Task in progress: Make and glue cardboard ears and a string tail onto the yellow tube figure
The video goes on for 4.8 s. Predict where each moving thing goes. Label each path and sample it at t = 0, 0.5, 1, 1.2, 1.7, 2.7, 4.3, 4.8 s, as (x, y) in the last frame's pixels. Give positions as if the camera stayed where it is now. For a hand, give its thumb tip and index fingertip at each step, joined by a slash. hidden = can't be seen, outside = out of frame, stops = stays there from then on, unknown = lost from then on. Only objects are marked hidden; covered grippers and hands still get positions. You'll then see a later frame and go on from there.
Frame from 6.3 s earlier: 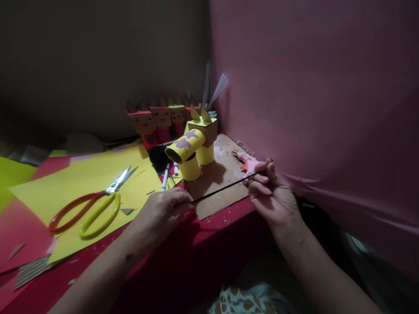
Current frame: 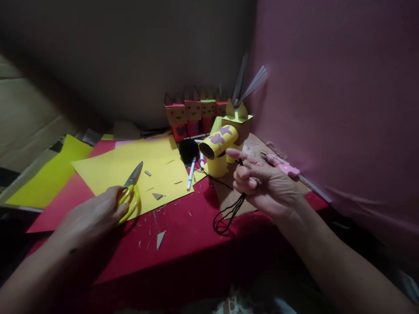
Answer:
scissors with red and yellow handles: (128, 192) (125, 200) (125, 200) (125, 200) (125, 200) (125, 200) hidden (151, 203)
long looped black yarn: (230, 210) (236, 206) (237, 196) (237, 199) (236, 207) (240, 184) (210, 201) (208, 200)
left hand: (129, 199)/(125, 203) (236, 210)/(237, 195) (234, 198)/(228, 210) (233, 199)/(225, 214) (233, 206)/(225, 220) (204, 176)/(203, 178) unknown
right hand: (240, 165)/(232, 152) (238, 156)/(237, 145) (254, 163)/(256, 156) (263, 166)/(259, 161) (232, 219)/(220, 210) (237, 172)/(235, 177) (202, 189)/(213, 197) (200, 191)/(209, 198)

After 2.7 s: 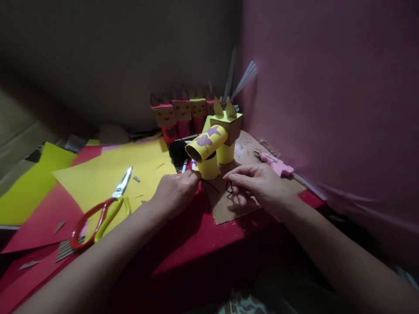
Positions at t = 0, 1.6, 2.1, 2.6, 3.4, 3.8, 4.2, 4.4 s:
scissors with red and yellow handles: (110, 209) hidden (139, 213) (109, 192) (104, 204) stops
long looped black yarn: (230, 188) (200, 207) (197, 207) (191, 208) (194, 210) (196, 215) (202, 214) (199, 213)
short piece of black yarn: hidden hidden (190, 190) (185, 189) (162, 201) (190, 203) (193, 205) (189, 204)
right hand: (227, 176)/(225, 180) (190, 195)/(203, 203) (189, 198)/(199, 204) (189, 196)/(194, 199) (199, 210)/(187, 193) (199, 214)/(184, 181) (200, 211)/(188, 186) (201, 211)/(192, 192)

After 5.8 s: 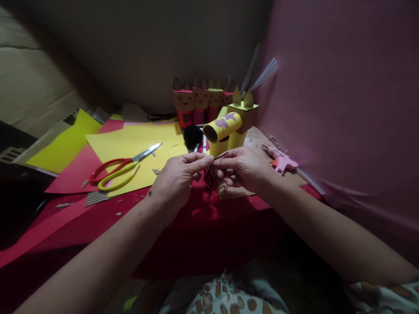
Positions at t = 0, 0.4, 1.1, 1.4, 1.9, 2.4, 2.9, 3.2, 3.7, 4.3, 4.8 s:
long looped black yarn: (211, 177) (211, 178) (208, 172) (209, 174) (212, 176) (213, 180) (217, 174) (214, 172) (200, 173) (181, 165) (179, 168)
short piece of black yarn: (218, 158) (221, 161) (215, 163) (214, 164) (215, 165) (218, 167) (216, 161) (215, 159) (207, 150) (183, 145) hidden
left hand: (217, 159)/(216, 163) (220, 158)/(217, 162) (215, 163)/(216, 168) (218, 173)/(220, 176) (223, 177)/(219, 180) (222, 176)/(219, 184) (214, 166)/(213, 172) (209, 157)/(210, 161) (204, 154)/(208, 153) (182, 143)/(182, 152) (188, 149)/(185, 152)
right hand: (212, 165)/(214, 168) (214, 172)/(218, 172) (217, 170)/(217, 171) (218, 171)/(215, 173) (214, 174)/(217, 174) (215, 169)/(221, 179) (220, 157)/(225, 173) (219, 155)/(229, 174) (200, 157)/(209, 169) (177, 152)/(188, 159) (178, 157)/(187, 165)

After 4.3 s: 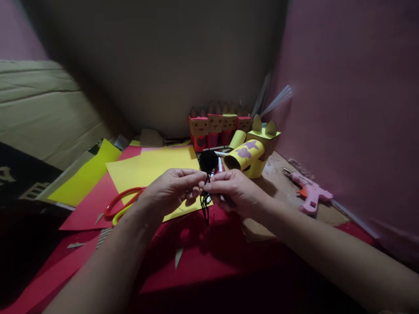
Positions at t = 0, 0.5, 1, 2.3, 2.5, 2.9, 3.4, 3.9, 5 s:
short piece of black yarn: (208, 179) hidden hidden (204, 178) (203, 178) (203, 179) (201, 179) (198, 176) (197, 174)
left hand: (206, 176)/(204, 184) (212, 182)/(209, 185) (214, 191)/(215, 188) (205, 172)/(204, 171) (206, 173)/(205, 171) (206, 173)/(206, 171) (205, 172)/(205, 171) (204, 172)/(202, 175) (203, 169)/(201, 174)
right hand: (203, 188)/(214, 195) (202, 192)/(213, 202) (202, 197)/(213, 206) (194, 199)/(196, 195) (193, 199)/(198, 201) (191, 203)/(198, 207) (191, 208)/(197, 210) (193, 204)/(197, 210) (199, 185)/(204, 188)

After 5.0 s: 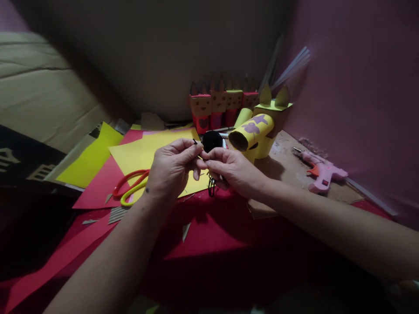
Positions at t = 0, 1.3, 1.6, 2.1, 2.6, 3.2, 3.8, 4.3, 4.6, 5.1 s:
long looped black yarn: (212, 182) (195, 174) (190, 180) (192, 182) (193, 184) (194, 176) stops
short piece of black yarn: (199, 152) (188, 154) hidden hidden hidden hidden hidden hidden hidden hidden
left hand: (205, 146)/(203, 152) (183, 144)/(185, 147) (193, 152)/(190, 157) (193, 156)/(192, 159) (199, 157)/(195, 163) (193, 160)/(193, 153) (189, 161)/(189, 160) (193, 167)/(191, 169) (195, 169)/(192, 171) (199, 163)/(197, 168)
right hand: (202, 163)/(207, 166) (196, 148)/(195, 154) (190, 160)/(192, 163) (190, 167)/(197, 167) (188, 170)/(187, 173) (195, 161)/(198, 166) (192, 160)/(196, 165) (194, 160)/(197, 163) (197, 164)/(200, 163) (195, 159)/(200, 163)

